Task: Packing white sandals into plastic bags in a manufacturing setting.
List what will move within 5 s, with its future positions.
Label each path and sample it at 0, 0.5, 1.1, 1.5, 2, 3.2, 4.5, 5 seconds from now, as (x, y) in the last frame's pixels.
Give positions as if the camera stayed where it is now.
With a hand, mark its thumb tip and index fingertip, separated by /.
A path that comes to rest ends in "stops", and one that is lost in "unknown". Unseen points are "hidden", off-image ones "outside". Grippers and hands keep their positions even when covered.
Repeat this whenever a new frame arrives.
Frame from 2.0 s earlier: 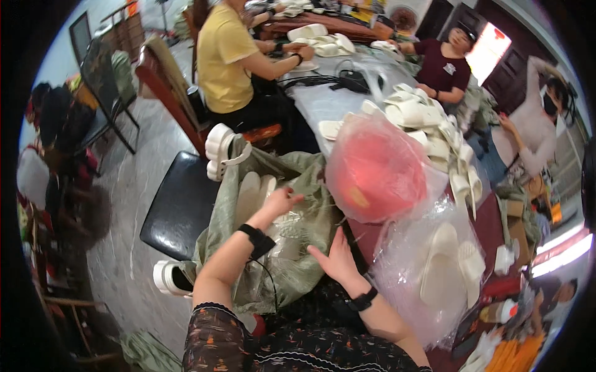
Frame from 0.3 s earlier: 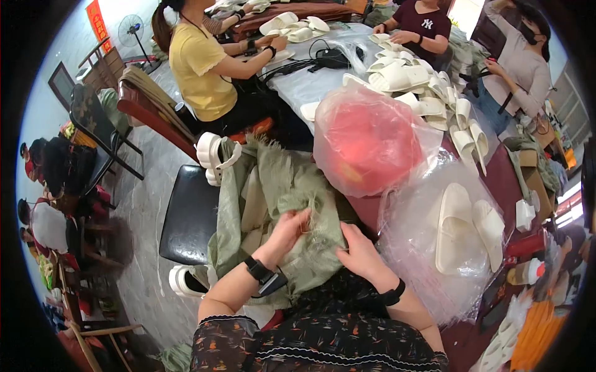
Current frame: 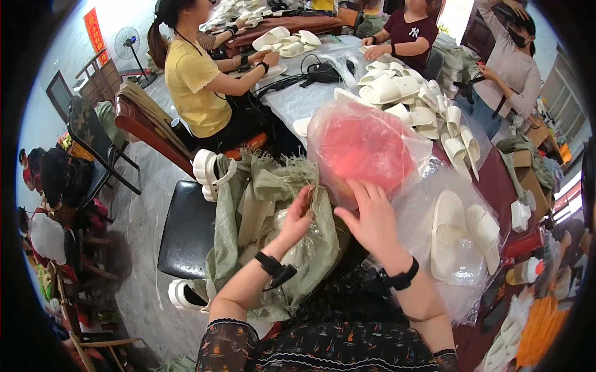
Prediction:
green woven sack: (275, 232) (277, 232) (278, 228) (287, 223) (286, 228) (316, 251) stops
pink twine roll in plastic wrap: (363, 151) (367, 148) (369, 146) (371, 139) (366, 145) (383, 160) stops
pair of white sandals: (464, 237) (464, 237) (464, 237) (464, 237) (464, 237) (464, 237) (471, 234) (503, 338)
left hand: (312, 214)/(309, 184) (315, 206)/(301, 188) (337, 206)/(308, 175) (381, 212)/(380, 191) (383, 219)/(388, 214) (415, 285)/(429, 261) (409, 287)/(425, 263) (411, 287)/(438, 262)
right hand: (339, 213)/(354, 179) (328, 180)/(351, 136) (343, 167)/(360, 132) (351, 151)/(367, 119) (333, 166)/(351, 133) (533, 299)/(536, 290) (476, 230)/(477, 234) (497, 337)/(497, 328)

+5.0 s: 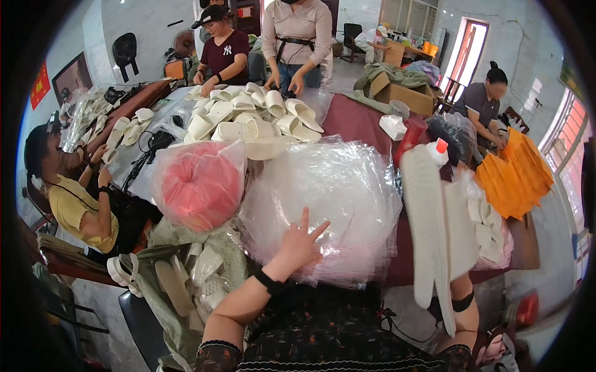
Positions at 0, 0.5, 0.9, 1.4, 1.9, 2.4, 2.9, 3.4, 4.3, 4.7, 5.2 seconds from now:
pair of white sandals: (438, 232) (335, 235) (363, 244) (346, 277) (348, 255) (339, 223) (332, 200) (328, 202) (326, 210) stops
clear plastic bag: (321, 205) (321, 205) (321, 205) (336, 198) (339, 198) (336, 199) (340, 198) (329, 204) (328, 206) stops
left hand: (321, 258)/(325, 223) (315, 250)/(310, 224) (312, 249)/(310, 225) (312, 226)/(315, 222) (332, 245)/(347, 235) (345, 250)/(360, 244) (324, 256)/(335, 253) (285, 248)/(287, 229) (273, 242)/(278, 239) (280, 228)/(278, 231) (282, 229)/(276, 233)
right hand: (433, 236)/(426, 229) (347, 234)/(351, 234) (374, 239)/(378, 241) (359, 279)/(356, 269) (351, 248)/(358, 249) (342, 221)/(349, 222) (335, 195)/(341, 195) (358, 254)/(359, 250) (378, 251)/(382, 249) (375, 240)/(379, 239) (337, 247)/(335, 237)

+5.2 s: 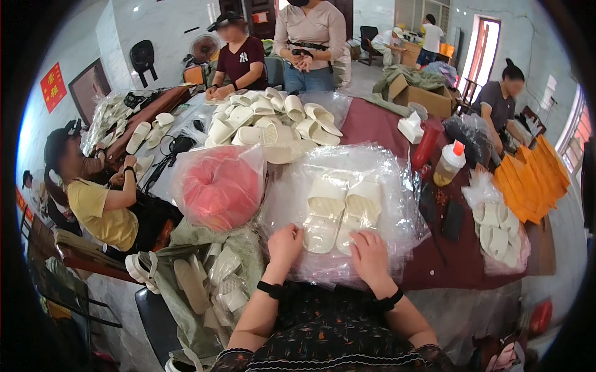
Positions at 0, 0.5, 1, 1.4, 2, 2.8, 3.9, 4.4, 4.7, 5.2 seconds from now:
pair of white sandals: (343, 214) (343, 213) (344, 211) (349, 207) (342, 208) (327, 205) (212, 275) (222, 271) stops
clear plastic bag: (343, 209) (343, 210) (350, 206) (353, 204) (345, 207) (331, 204) (214, 277) (254, 285) stops
left hand: (301, 229)/(295, 232) (305, 226)/(289, 223) (313, 231)/(307, 219) (328, 222)/(321, 210) (315, 224)/(321, 220) (311, 229)/(309, 219) (197, 282)/(199, 281) (235, 244)/(232, 229) (295, 176)/(288, 157) (273, 147)/(270, 145)
right hand: (353, 247)/(351, 238) (358, 244)/(360, 231) (355, 245)/(359, 233) (357, 243)/(361, 231) (355, 243)/(386, 214) (359, 234)/(372, 212) (358, 248)/(366, 232) (354, 248)/(363, 231) (352, 248)/(361, 231) (349, 253)/(359, 235)

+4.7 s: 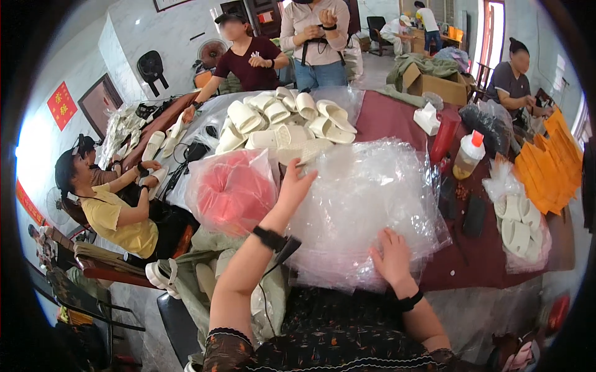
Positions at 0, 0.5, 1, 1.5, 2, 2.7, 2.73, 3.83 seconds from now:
white slide sandal: (277, 139) (282, 140) (309, 81) (393, 189) (388, 181) (369, 244) (368, 245) (352, 227)
white slide sandal: (305, 151) (305, 151) (305, 151) (305, 151) (372, 255) (356, 191) stops
red thermos: (443, 138) (443, 138) (443, 138) (443, 138) (443, 138) (443, 138) (443, 138) (439, 118)
red thermos lid: (450, 116) (450, 116) (450, 116) (450, 116) (450, 116) (450, 116) (450, 116) (449, 104)
left hand: (313, 178)/(306, 159) (291, 149)/(289, 146) (278, 108)/(286, 107) (339, 172)/(348, 166) (343, 167)/(351, 160) (344, 280)/(350, 237) (343, 278)/(350, 236) (344, 264)/(349, 230)
right hand: (373, 250)/(382, 232) (370, 255)/(381, 236) (375, 252)/(385, 234) (373, 251)/(382, 233) (377, 249)/(381, 236) (388, 254)/(387, 241) (393, 254)/(392, 243) (445, 116)/(457, 91)

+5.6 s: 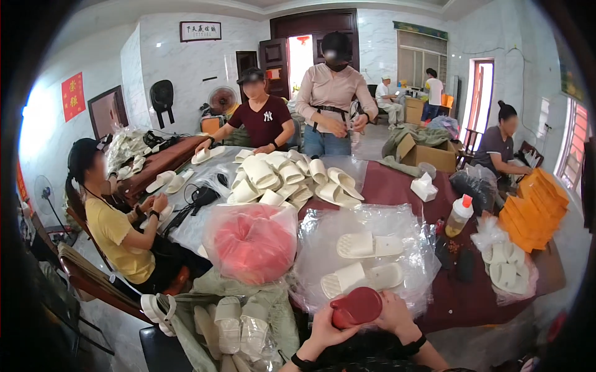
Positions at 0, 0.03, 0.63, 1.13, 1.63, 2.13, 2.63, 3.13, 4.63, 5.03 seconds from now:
red thermos: (348, 314) (348, 314) (333, 307) (332, 305) (344, 312) (341, 311) (319, 309) (329, 306) (360, 319) (357, 331)
red thermos lid: (363, 304) (363, 304) (346, 297) (343, 295) (355, 303) (346, 302) (319, 301) (333, 298) (372, 306) (374, 326)
left hand: (359, 327)/(347, 300) (360, 326)/(347, 301) (350, 317)/(333, 297) (349, 314)/(331, 292) (355, 323)/(340, 297) (357, 321)/(342, 300) (345, 317)/(329, 297) (347, 315)/(333, 297) (368, 330)/(362, 301) (363, 347)/(374, 317)
right hand: (371, 318)/(376, 293) (371, 318)/(376, 292) (370, 318)/(377, 293) (370, 300)/(379, 263) (379, 304)/(384, 285) (375, 320)/(382, 300) (382, 274)/(387, 270) (365, 309)/(364, 305) (363, 315)/(367, 292) (366, 335)/(358, 315)

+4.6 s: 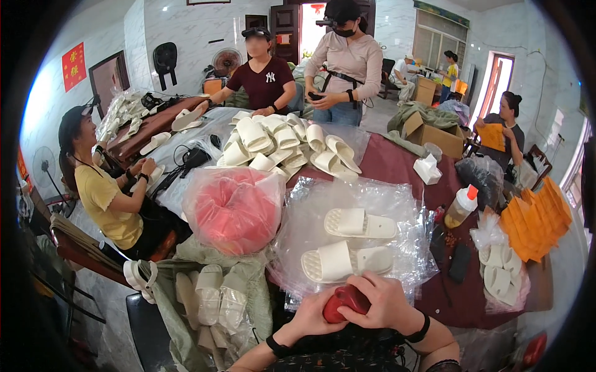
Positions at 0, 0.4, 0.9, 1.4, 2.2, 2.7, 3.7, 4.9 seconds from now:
red thermos: (339, 309) (333, 323) (319, 316) (322, 316) (321, 315) (323, 310) (320, 310) (304, 286)
red thermos lid: (353, 299) (352, 323) (347, 318) (351, 313) (346, 319) (349, 306) (345, 304) (397, 278)
left hand: (347, 321)/(344, 288) (338, 341)/(354, 309) (327, 332)/(333, 295) (328, 330)/(331, 295) (328, 328)/(328, 296) (329, 324)/(326, 295) (326, 326)/(321, 296) (317, 307)/(303, 266)
right hand: (341, 308)/(350, 282) (340, 333)/(334, 311) (349, 348)/(328, 299) (346, 337)/(336, 298) (348, 341)/(328, 314) (346, 337)/(338, 286) (342, 322)/(337, 282) (407, 280)/(399, 269)

